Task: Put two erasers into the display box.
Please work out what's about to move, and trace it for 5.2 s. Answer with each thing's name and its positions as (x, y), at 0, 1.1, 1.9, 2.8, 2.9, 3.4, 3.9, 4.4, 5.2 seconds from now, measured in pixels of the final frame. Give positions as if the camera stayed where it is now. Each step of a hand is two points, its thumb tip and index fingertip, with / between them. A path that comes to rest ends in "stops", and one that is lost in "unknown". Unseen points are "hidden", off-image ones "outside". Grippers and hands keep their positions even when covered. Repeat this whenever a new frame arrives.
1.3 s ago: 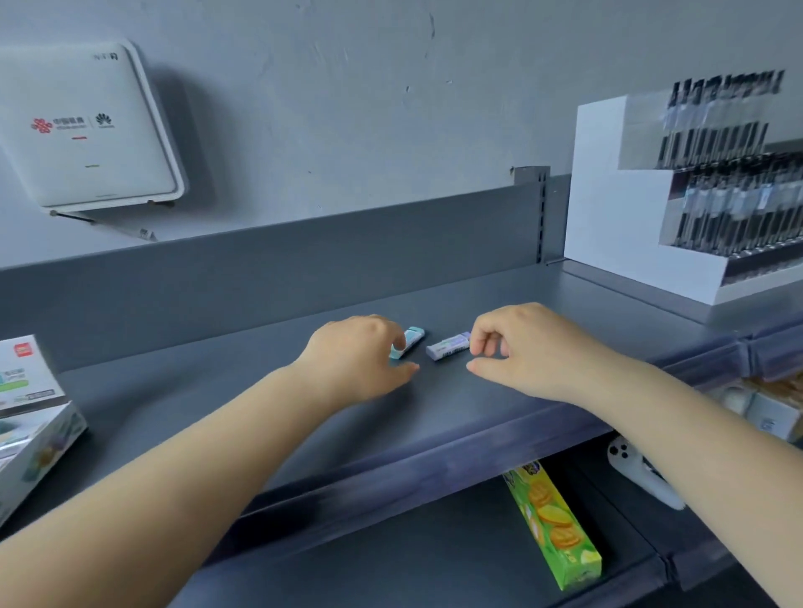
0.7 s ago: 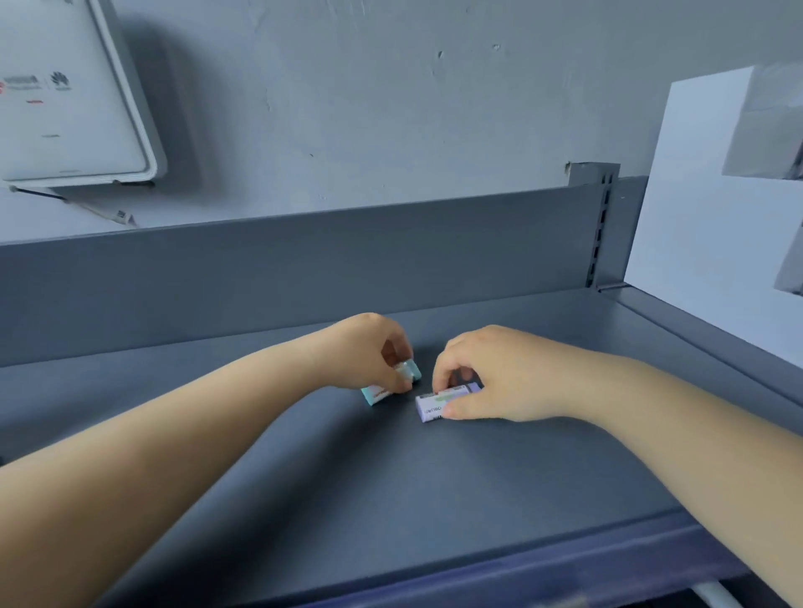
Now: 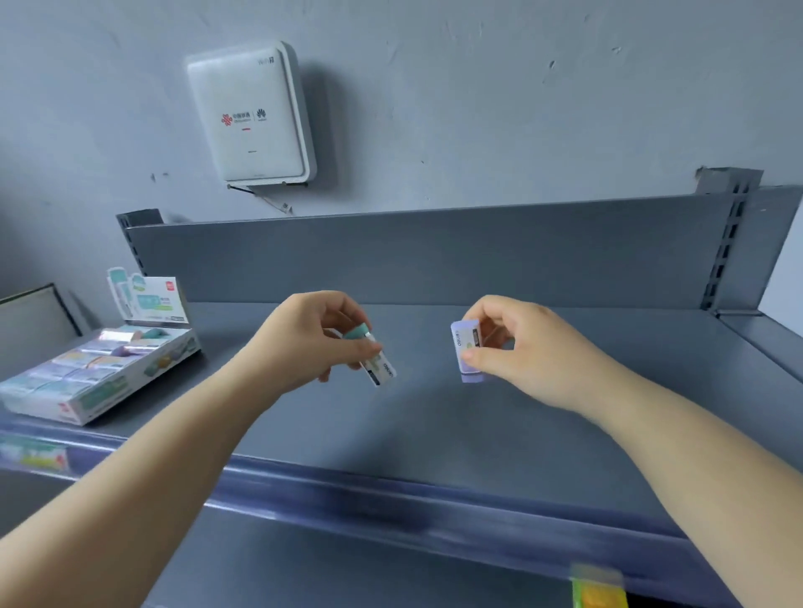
teal eraser in white sleeve: (370, 353) outside (56, 305) (142, 330) (145, 330) (109, 329) stops
purple eraser in white sleeve: (468, 350) (95, 349) (126, 351) (134, 355) stops
left hand: (379, 344)/(367, 334) outside (66, 297)/(71, 295) (150, 326)/(162, 320) (150, 322)/(168, 316) (76, 342)/(106, 333) (90, 341)/(116, 337) (29, 365)/(70, 366) (110, 348)/(137, 343)
right hand: (461, 348)/(461, 344) (92, 354)/(80, 341) (115, 351)/(112, 347) (152, 333)/(154, 333) (157, 334)/(155, 334) (110, 329)/(118, 326) (112, 332)/(126, 342) (59, 348)/(87, 364) (131, 344)/(137, 350)

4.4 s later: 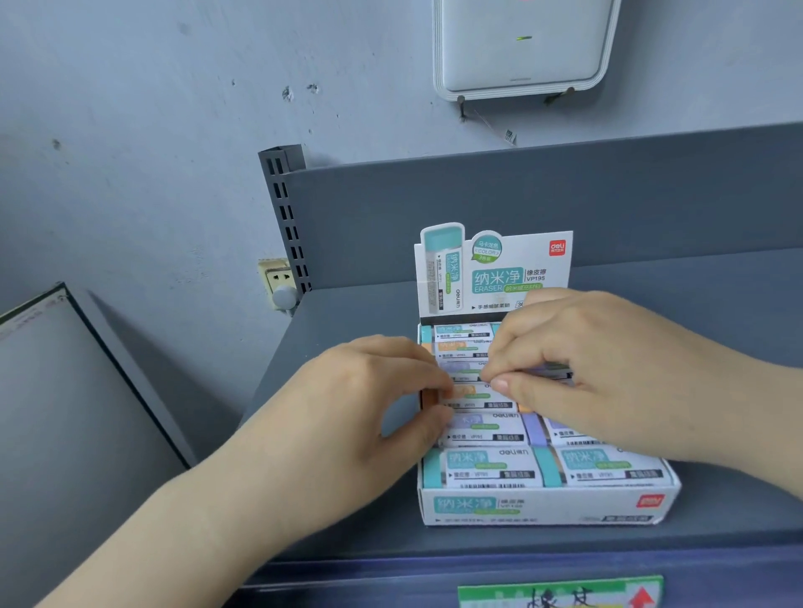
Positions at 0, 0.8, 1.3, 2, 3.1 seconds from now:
left hand: (465, 418)/(467, 405) (523, 361)/(533, 345) (509, 342)/(520, 333) (473, 409)/(469, 410) (483, 507)/(473, 483)
right hand: (479, 375)/(478, 395) (568, 348)/(547, 357) (549, 320)/(530, 326) (574, 383)/(533, 366) (591, 460)/(580, 450)

